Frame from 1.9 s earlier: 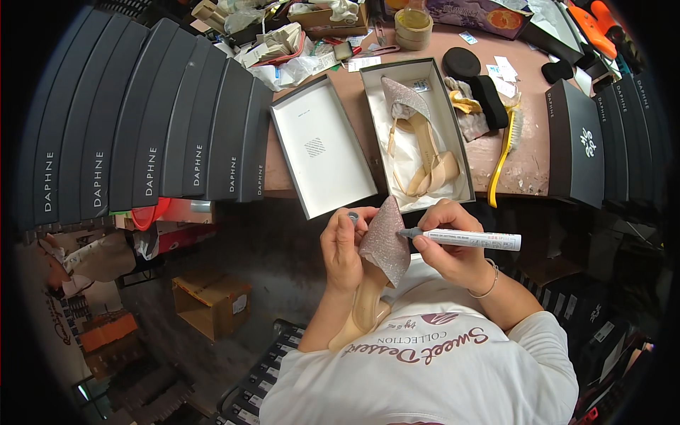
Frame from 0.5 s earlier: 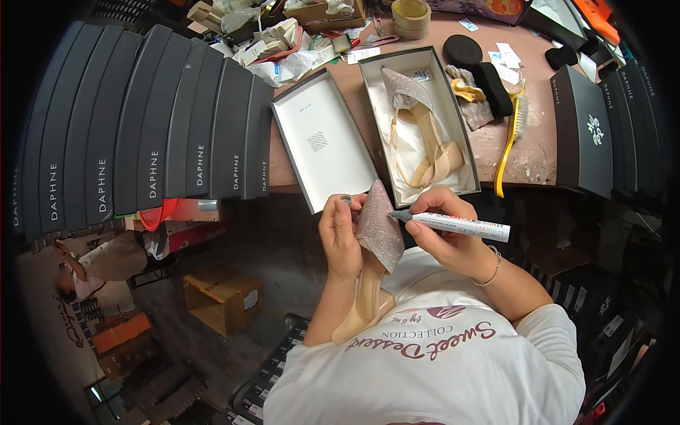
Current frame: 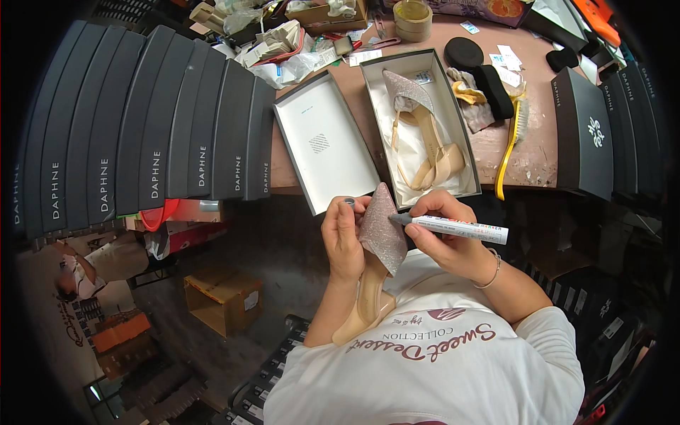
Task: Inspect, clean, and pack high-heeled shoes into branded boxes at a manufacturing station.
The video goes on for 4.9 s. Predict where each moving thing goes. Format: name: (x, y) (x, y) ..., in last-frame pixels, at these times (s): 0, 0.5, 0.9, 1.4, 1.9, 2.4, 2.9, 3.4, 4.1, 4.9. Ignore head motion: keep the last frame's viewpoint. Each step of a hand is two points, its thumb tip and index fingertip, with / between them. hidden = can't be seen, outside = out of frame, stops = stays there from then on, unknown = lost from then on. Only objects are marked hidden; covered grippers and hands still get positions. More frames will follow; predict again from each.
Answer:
paint marker: (450, 226) (461, 222) (460, 230) (458, 233) (465, 229) (453, 230) (437, 241) (438, 242) (438, 242) (452, 227)
left hand: (339, 203)/(361, 211) (347, 201)/(359, 204) (368, 202)/(369, 203) (370, 204)/(370, 204) (365, 205)/(368, 204) (336, 206)/(347, 205) (340, 210)/(349, 208) (344, 211)/(353, 208) (346, 212)/(355, 208) (343, 201)/(350, 200)
right hand: (409, 231)/(415, 216) (421, 226)/(428, 214) (418, 231)/(426, 217) (415, 234)/(423, 221) (420, 228)/(427, 215) (415, 234)/(417, 218) (398, 247)/(401, 227) (398, 246)/(401, 227) (400, 246)/(404, 229) (414, 232)/(418, 217)

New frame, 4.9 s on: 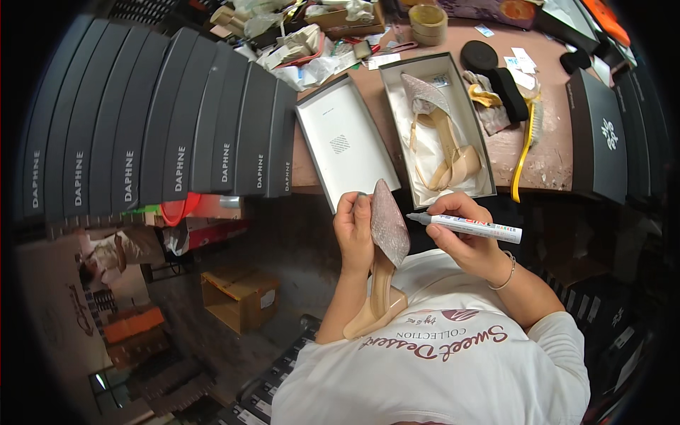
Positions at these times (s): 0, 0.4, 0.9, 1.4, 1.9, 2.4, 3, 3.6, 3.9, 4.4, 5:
glittery high-heeled shoe: (384, 258) (389, 261) (401, 270) (397, 269) (396, 270) (396, 269) (395, 270) (394, 271) (390, 271) stops
paint marker: (465, 226) (476, 227) (486, 230) (483, 231) (481, 237) (479, 238) (480, 239) (489, 240) (481, 240) (468, 244) (471, 240)
gray marker cap: (360, 195) (367, 204) (385, 212) (384, 212) (384, 214) (383, 213) (382, 214) (379, 216) (368, 219) stops
left hand: (362, 200)/(369, 200) (379, 199)/(377, 201) (401, 210)/(391, 209) (400, 211)/(392, 208) (399, 212)/(392, 208) (399, 211)/(391, 208) (397, 211)/(390, 208) (393, 214)/(388, 210) (379, 217)/(378, 212) stops
right hand: (429, 231)/(433, 216) (442, 230)/(444, 216) (450, 235)/(453, 220) (446, 236)/(449, 219) (443, 240)/(446, 225) (440, 241)/(445, 225) (440, 242)/(444, 227) (446, 240)/(452, 223) (439, 245)/(446, 230) (424, 248)/(430, 233) (429, 247)/(434, 231)

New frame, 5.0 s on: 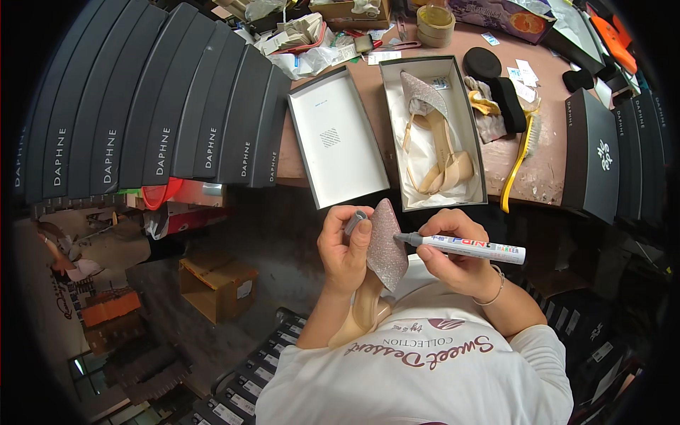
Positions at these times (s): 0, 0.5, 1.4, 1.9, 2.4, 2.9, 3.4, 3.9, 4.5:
glittery high-heeled shoe: (374, 276) (371, 260) (392, 262) (387, 243) (373, 230) (372, 235) (388, 253) (398, 267) (377, 263)
paint marker: (462, 246) (477, 211) (420, 161) (359, 137) outside outside hidden hidden hidden
gray marker cap: (354, 222) (354, 191) (394, 197) (381, 182) hidden hidden hidden hidden hidden
small yellow cleaning cloth: (483, 103) (483, 103) (483, 103) (483, 103) (483, 103) (483, 103) (483, 103) (488, 103) (469, 158)
left hand: (366, 219)/(365, 212) (357, 197)/(361, 192) (401, 203)/(399, 190) (387, 190)/(385, 176) (366, 180)/(369, 170) (364, 182)/(371, 174) (393, 205)/(392, 181) (416, 218)/(410, 188) (371, 202)/(378, 185)
right hand: (419, 251)/(425, 235) (433, 211)/(435, 197) (402, 196)/(411, 183) (378, 180)/(386, 172) outside outside (506, 186)/(501, 181) (488, 120)/(490, 109) (482, 156)/(471, 144)

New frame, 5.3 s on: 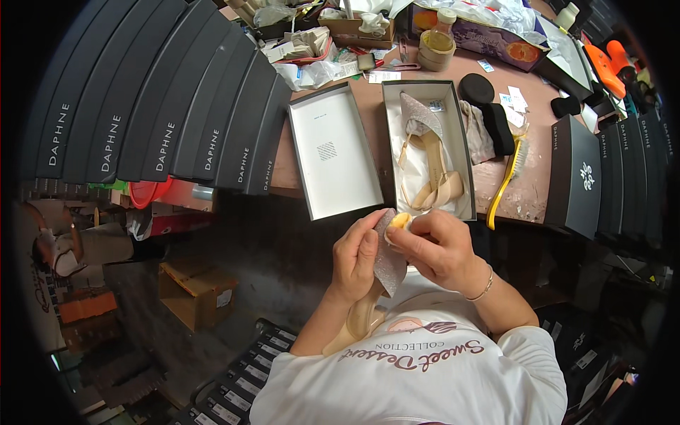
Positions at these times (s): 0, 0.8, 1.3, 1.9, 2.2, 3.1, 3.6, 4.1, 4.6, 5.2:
glittery high-heeled shoe: (374, 287) (376, 286) (371, 282) (372, 283) (373, 284) (368, 276) (375, 260) (381, 254) (384, 248) (376, 254)
small yellow cleaning cloth: (398, 224) (455, 186) (397, 224) (395, 229) (392, 218) (437, 213) (477, 115) stops
left hand: (371, 230)/(379, 211) (372, 229)/(379, 210) (365, 223)/(372, 207) (363, 226)/(374, 212) (362, 226)/(373, 211) (367, 221)/(373, 203) (375, 245)/(373, 217) (379, 227)/(380, 207) (381, 225)/(382, 209) (374, 202)/(382, 187)
right hand: (408, 259)/(392, 242) (453, 198)/(453, 185) (400, 245)/(397, 233) (397, 251)/(398, 235) (395, 246)/(394, 230) (440, 216)/(440, 203) (415, 247)/(426, 182) (386, 264)/(415, 178) (385, 233)/(404, 173) (478, 148)/(480, 136)

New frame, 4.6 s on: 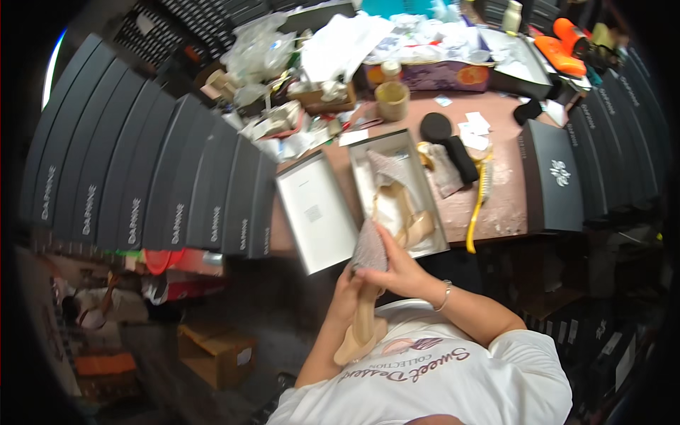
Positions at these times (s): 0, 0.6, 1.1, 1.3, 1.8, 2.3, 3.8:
glittery high-heeled shoe: (368, 289) (362, 294) (353, 294) (357, 300) (353, 312) (350, 314) (350, 293)
small yellow cleaning cloth: (428, 154) (428, 154) (429, 146) (420, 218) (373, 271) (377, 293) (439, 160)
left hand: (363, 270)/(365, 256) (352, 252)/(361, 237) (349, 254)/(367, 243) (350, 257)/(373, 246) (351, 271)/(371, 253) (348, 276)/(372, 258) (332, 242)/(342, 234)
right hand: (362, 276)/(373, 223) (439, 183)/(439, 172) (437, 152)/(433, 137) (433, 216)/(422, 206) (383, 289)/(369, 276) (385, 306)/(372, 291) (369, 294)/(362, 276)

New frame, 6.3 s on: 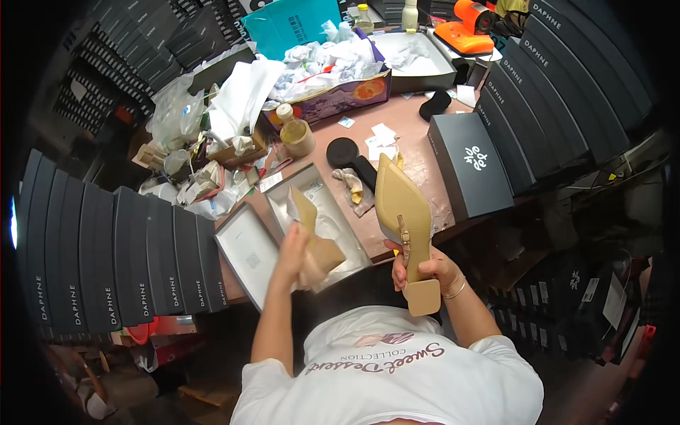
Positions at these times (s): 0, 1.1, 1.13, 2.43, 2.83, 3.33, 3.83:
glittery high-heeled shoe: (309, 236) (246, 254) stops
glittery high-heeled shoe: (408, 234) (345, 284) (344, 284) (313, 292) (325, 285) (321, 278) (308, 283)
small yellow cleaning cloth: (350, 184) (350, 184) (350, 184) (343, 186) (314, 236) (290, 101) (290, 106)
left hand: (304, 233)/(304, 222) (296, 247)/(323, 233) (295, 247)/(322, 233) (286, 250)/(312, 237) (292, 248)/(316, 237) (287, 243)/(312, 229) (271, 247)/(298, 230)
right hand: (423, 269)/(385, 244) (367, 299)/(336, 309) (366, 299)/(335, 309) (351, 185)/(349, 187) (322, 246)/(325, 238) (294, 106)/(290, 99) (293, 113)/(291, 97)

